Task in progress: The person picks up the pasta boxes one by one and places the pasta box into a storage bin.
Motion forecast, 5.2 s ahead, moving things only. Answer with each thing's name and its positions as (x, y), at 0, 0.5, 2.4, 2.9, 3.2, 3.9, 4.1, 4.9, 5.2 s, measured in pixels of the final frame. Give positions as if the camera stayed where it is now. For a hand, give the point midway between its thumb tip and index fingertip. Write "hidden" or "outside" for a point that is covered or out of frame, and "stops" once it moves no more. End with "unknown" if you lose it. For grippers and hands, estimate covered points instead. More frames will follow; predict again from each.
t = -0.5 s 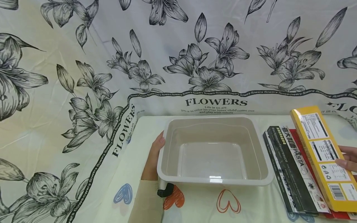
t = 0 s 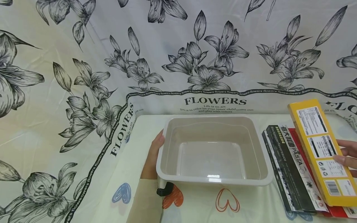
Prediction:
yellow pasta box: hidden (314, 143) (295, 129) (289, 126) (285, 124) (276, 120) (272, 120) (259, 120) (250, 122)

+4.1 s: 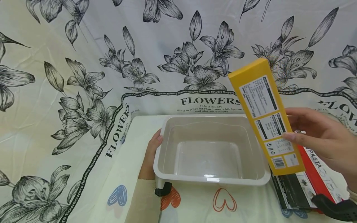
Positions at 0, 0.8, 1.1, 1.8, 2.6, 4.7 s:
yellow pasta box: (268, 120) (255, 120) (246, 122) (233, 127) (219, 135) (210, 158)
right hand: (278, 122) (266, 122) (257, 123) (242, 127) (226, 134) (207, 151)

